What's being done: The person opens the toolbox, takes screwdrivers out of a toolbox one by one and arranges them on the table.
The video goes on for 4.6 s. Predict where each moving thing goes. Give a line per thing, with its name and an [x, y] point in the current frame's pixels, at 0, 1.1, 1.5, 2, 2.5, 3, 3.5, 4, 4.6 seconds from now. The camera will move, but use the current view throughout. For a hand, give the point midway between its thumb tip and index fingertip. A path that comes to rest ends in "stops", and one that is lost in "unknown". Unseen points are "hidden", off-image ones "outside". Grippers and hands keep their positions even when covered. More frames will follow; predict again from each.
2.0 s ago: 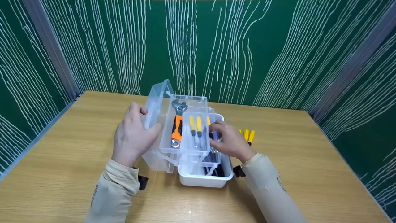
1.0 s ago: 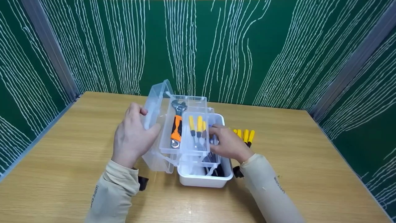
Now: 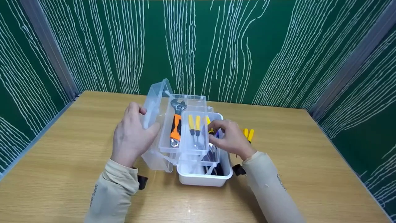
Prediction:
yellow-handled screwdriver: [210, 129] [234, 118] [242, 122] [246, 132] [244, 135] [243, 135] [243, 136] hidden hidden
right hand: [215, 133] [239, 120] [245, 124] [246, 135] [244, 140] [245, 140] [245, 140] [244, 128] [234, 121]

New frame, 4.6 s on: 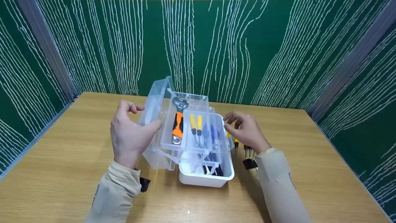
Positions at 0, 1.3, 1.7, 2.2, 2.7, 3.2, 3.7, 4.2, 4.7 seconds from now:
yellow-handled screwdriver: [194, 129] [204, 131] [202, 133] [202, 133] [202, 133] [203, 133] [204, 133] [211, 134] [219, 129]
right hand: [233, 122] [213, 138] [213, 142] [212, 141] [211, 141] [213, 141] [213, 140] [217, 139] [226, 132]

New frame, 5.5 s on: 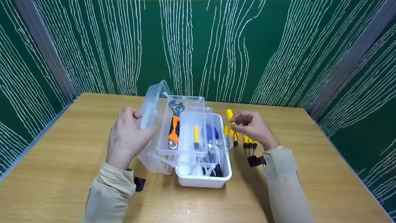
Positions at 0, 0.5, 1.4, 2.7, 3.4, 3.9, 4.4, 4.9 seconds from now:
yellow-handled screwdriver: [233, 123] [236, 125] [245, 133] [241, 136] [241, 137] stops
yellow-handled screwdriver: [196, 142] [196, 142] [196, 142] [196, 142] [196, 142] [199, 141] [204, 137] [204, 137]
right hand: [240, 124] [242, 125] [246, 137] [244, 142] [226, 128] [211, 139] [212, 142] [215, 145]

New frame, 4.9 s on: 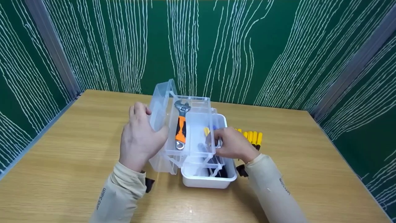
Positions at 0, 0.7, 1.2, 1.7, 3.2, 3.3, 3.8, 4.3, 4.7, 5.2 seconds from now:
yellow-handled screwdriver: [209, 138] [217, 136] [223, 131] [231, 125] [259, 126] [259, 126] [263, 128] [266, 132] [267, 136] [267, 141]
right hand: [219, 146] [220, 138] [226, 134] [236, 129] [261, 128] [263, 128] [266, 130] [269, 133] [271, 137] [271, 142]

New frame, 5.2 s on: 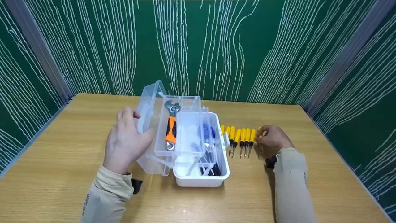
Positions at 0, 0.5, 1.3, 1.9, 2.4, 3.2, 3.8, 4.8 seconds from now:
white toolbox with clear lid: [186, 141] [186, 141] [186, 141] [186, 141] [186, 141] [189, 140] [190, 140] [196, 140]
left hand: [153, 121] [152, 122] [155, 121] [157, 120] [155, 115] [164, 119] [168, 118] [196, 128]
right hand: [264, 138] [263, 140] [264, 139] [254, 123] [242, 121] stops

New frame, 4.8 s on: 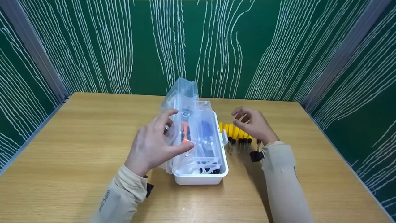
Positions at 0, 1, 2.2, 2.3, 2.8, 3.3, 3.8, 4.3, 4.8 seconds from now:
left hand: [194, 127] [205, 134] [216, 143] [217, 144] [220, 146] [221, 146] [221, 147] [223, 150] [225, 152]
right hand: [241, 117] [240, 120] [243, 121] [243, 122] [242, 123] [242, 124] [242, 124] [240, 127] [237, 133]

